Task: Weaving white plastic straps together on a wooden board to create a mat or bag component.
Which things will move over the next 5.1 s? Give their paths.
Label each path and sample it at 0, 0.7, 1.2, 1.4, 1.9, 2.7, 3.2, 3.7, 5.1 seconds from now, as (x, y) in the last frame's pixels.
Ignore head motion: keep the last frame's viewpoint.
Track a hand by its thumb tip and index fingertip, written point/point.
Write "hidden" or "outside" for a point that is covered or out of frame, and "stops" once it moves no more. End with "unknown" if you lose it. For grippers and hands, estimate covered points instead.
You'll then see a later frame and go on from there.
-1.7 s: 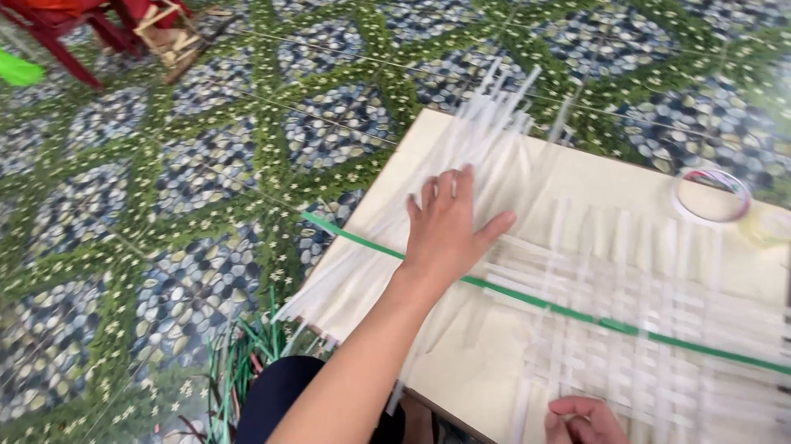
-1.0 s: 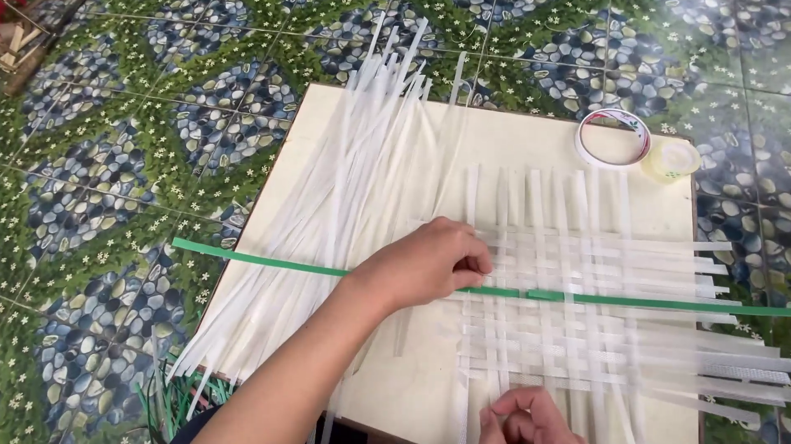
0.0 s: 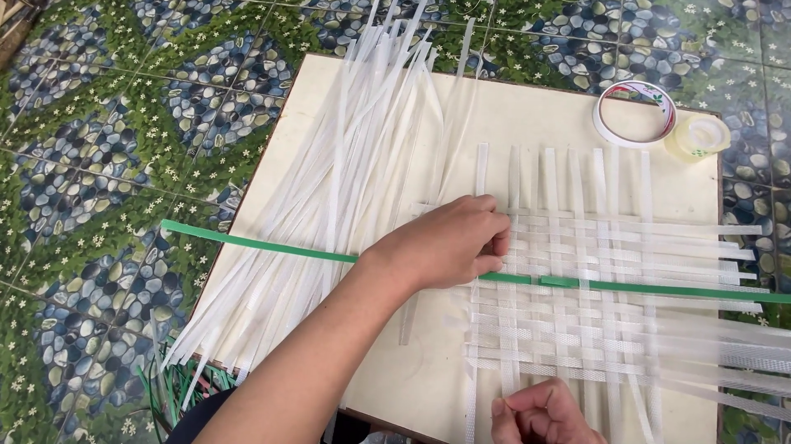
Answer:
right hand: (499, 398)/(512, 415) (500, 400)/(512, 378) (507, 396)/(515, 383) (506, 397)/(511, 385) (502, 400)/(511, 391) (501, 399)/(511, 383) (498, 399)/(508, 388) (501, 397)/(508, 387) (490, 402)/(496, 392)

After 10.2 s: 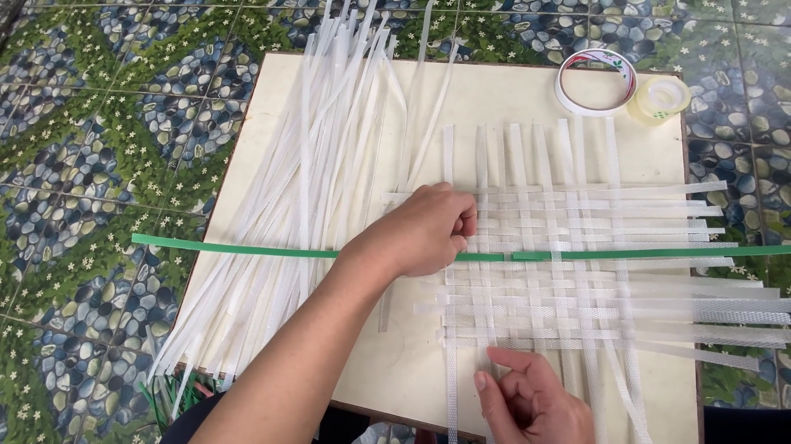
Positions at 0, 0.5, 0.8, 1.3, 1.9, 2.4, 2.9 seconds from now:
right hand: (485, 375)/(492, 360) (484, 376)/(492, 356) (469, 381)/(482, 358) (481, 373)/(490, 354) (483, 382)/(491, 365) (488, 376)/(493, 361) (481, 371)/(486, 355)

